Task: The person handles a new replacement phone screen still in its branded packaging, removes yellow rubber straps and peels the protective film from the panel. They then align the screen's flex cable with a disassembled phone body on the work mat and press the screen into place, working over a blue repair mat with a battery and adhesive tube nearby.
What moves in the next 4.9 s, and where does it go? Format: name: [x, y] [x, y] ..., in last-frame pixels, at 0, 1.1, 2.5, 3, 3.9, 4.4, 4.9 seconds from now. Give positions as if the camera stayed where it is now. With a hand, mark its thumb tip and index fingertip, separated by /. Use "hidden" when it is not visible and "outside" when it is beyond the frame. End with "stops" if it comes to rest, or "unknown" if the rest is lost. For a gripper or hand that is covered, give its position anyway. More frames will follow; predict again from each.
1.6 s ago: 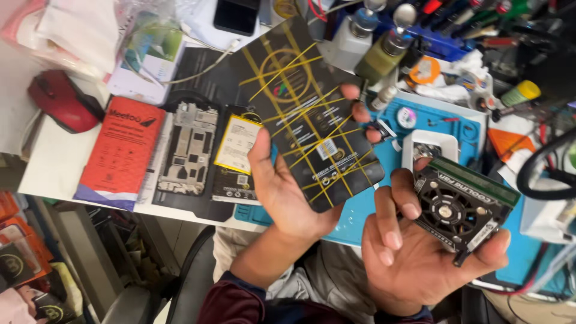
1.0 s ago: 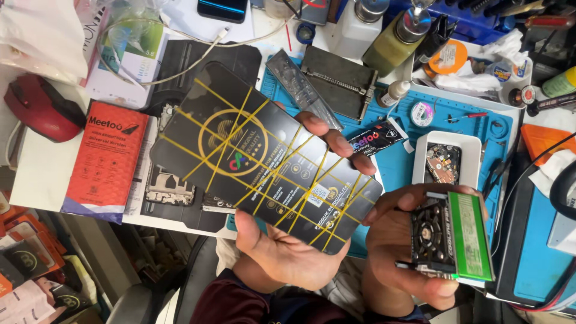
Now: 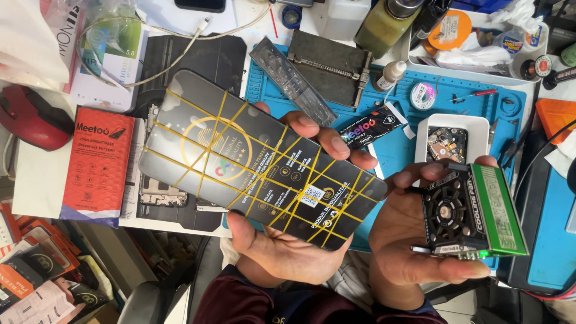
phone screen wrapped in yellow rubber bands: [261, 161] [276, 145] [503, 228] [494, 234] [463, 250] [441, 249] [422, 236]
green and black cooling fan: [470, 212] [458, 260] [488, 306] [479, 303] [447, 292] [462, 301] [462, 289]
left hand: [222, 222]/[268, 128] [245, 209]/[288, 108] [431, 250]/[478, 204] [429, 220]/[467, 182] [437, 255]/[451, 235] [429, 254]/[440, 221] [434, 244]/[431, 222]
right hand: [492, 277]/[479, 173] outside/[535, 227] [552, 285]/[521, 256] outside [503, 281]/[456, 216] [505, 307]/[470, 257] [513, 282]/[469, 253]

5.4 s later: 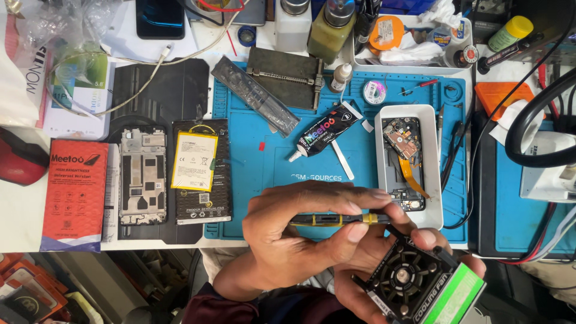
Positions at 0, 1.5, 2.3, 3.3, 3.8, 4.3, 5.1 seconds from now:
phone screen wrapped in yellow rubber bands: [340, 220] [372, 211] [376, 214] [374, 218] [363, 198] [356, 203] [353, 202]
green and black cooling fan: [421, 283] [450, 256] [453, 259] [437, 277] [435, 256] [435, 254] [435, 239]
left hand: [363, 223]/[354, 209] [356, 219]/[359, 197] [367, 220]/[366, 203] [341, 215]/[359, 198] [338, 190]/[351, 174] [326, 176]/[343, 165] [324, 173]/[339, 168]
right hand: [444, 288]/[436, 240] [451, 308]/[486, 237] [455, 319]/[497, 247] [441, 311]/[497, 257] [446, 282]/[481, 219] [448, 232]/[419, 209] [452, 264]/[446, 189]

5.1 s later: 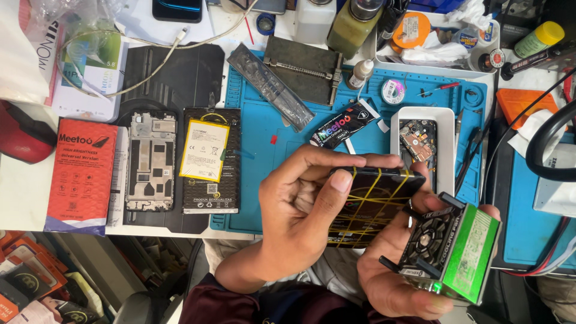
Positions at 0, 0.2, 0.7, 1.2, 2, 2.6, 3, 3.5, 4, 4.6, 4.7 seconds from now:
phone screen wrapped in yellow rubber bands: [371, 205] [369, 203] [372, 199] [368, 179] [315, 188] [327, 193] [345, 194] [346, 238] [355, 174] [281, 140] [281, 139]
green and black cooling fan: [448, 248] [448, 237] [450, 236] [432, 243] [471, 257] [432, 262] [467, 270] [479, 226] [506, 225] [418, 271] [423, 262]
left hand: [343, 174]/[358, 169] [342, 170]/[357, 166] [345, 161]/[357, 156] [409, 231]/[350, 131] [279, 107]/[353, 108] [269, 153]/[361, 102] [370, 261]/[406, 170] [377, 204]/[447, 219] [320, 163]/[377, 133] [214, 146]/[293, 105] [215, 142]/[289, 101]
right hand: [467, 276]/[461, 196] [458, 297]/[475, 208] [466, 296]/[476, 210] [444, 283]/[446, 191] [474, 316]/[499, 226] outside/[462, 233] outside/[499, 229] [506, 273]/[447, 210] [536, 276]/[502, 185] outside/[473, 224] [434, 319]/[480, 218]

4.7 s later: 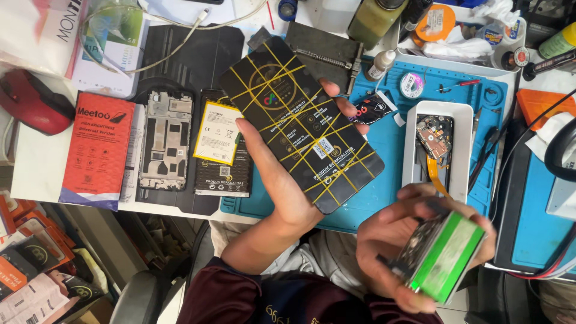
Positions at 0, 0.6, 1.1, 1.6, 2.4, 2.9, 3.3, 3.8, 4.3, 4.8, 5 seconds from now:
phone screen wrapped in yellow rubber bands: [301, 124] [348, 124] [380, 166] [369, 172] [366, 182] [365, 172] [364, 176] [369, 175] [342, 136] [365, 161] [373, 164]
green and black cooling fan: [436, 254] [437, 225] [485, 213] [394, 285] [441, 258] [461, 190] [466, 173] [464, 169] [425, 214] [511, 189] [446, 233]
left hand: [235, 123]/[312, 85] [312, 150]/[370, 90] [384, 167]/[403, 137] [374, 168]/[400, 140] [369, 168]/[396, 152] [356, 146]/[391, 154] [364, 154]/[394, 154] [371, 158]/[394, 154] [302, 97]/[371, 99] [342, 124]/[395, 128] [353, 129]/[394, 113]
right hand: [445, 309]/[498, 214] [389, 284]/[463, 221] [423, 225]/[518, 208] [395, 289]/[430, 252] [409, 273]/[477, 235] [406, 213]/[505, 176] [424, 191]/[520, 157] [420, 193]/[509, 149] [409, 252]/[458, 175] [456, 219]/[556, 175] [416, 261]/[493, 193]

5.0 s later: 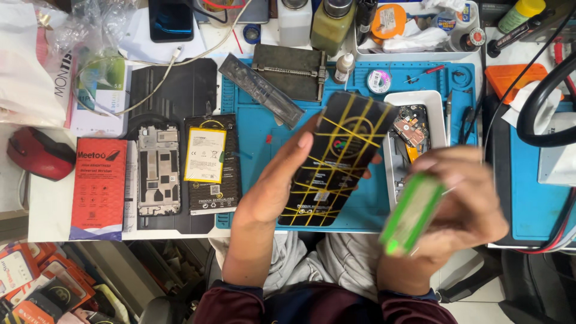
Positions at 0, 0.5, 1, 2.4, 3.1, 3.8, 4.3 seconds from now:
phone screen wrapped in yellow rubber bands: [337, 159] [342, 174] [339, 158] [349, 167] [358, 181] [343, 156] [341, 152]
green and black cooling fan: [412, 213] [462, 186] [344, 267] [409, 197] [455, 175] [364, 208] [353, 233]
left hand: [307, 130]/[351, 110] [321, 153]/[366, 128] [311, 134]/[351, 108] [337, 152]/[359, 115] [348, 170]/[372, 142] [319, 139]/[350, 114] [315, 131]/[350, 107]
right hand: [390, 245]/[447, 167] [410, 216]/[506, 161] [352, 297]/[352, 233] [365, 219]/[453, 173] [406, 201]/[507, 160] [348, 234]/[400, 178] [356, 272]/[370, 205]

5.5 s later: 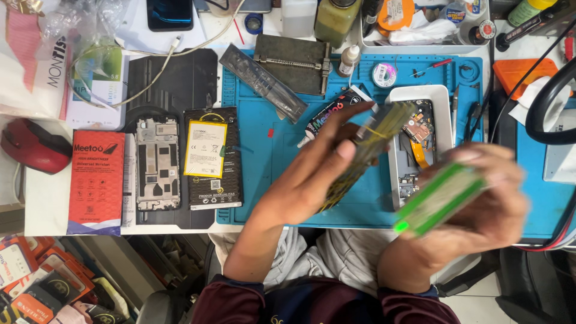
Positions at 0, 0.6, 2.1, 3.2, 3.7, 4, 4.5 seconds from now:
phone screen wrapped in yellow rubber bands: [364, 156] [358, 169] [350, 152] [357, 159] [374, 179] [350, 163] [314, 130]
green and black cooling fan: [437, 198] [491, 167] [399, 179] [384, 215] [424, 214] [474, 181] [392, 210]
left hand: [354, 142]/[369, 101] [335, 156]/[369, 114] [326, 131]/[347, 92] [336, 141]/[360, 106] [359, 166]/[385, 135] [319, 135]/[357, 114] [271, 96]/[337, 94]
right hand: [395, 226]/[491, 170] [448, 210]/[535, 161] [369, 207]/[442, 150] [367, 238]/[424, 171] [371, 222]/[469, 173] [419, 217]/[527, 168] [372, 232]/[443, 174]

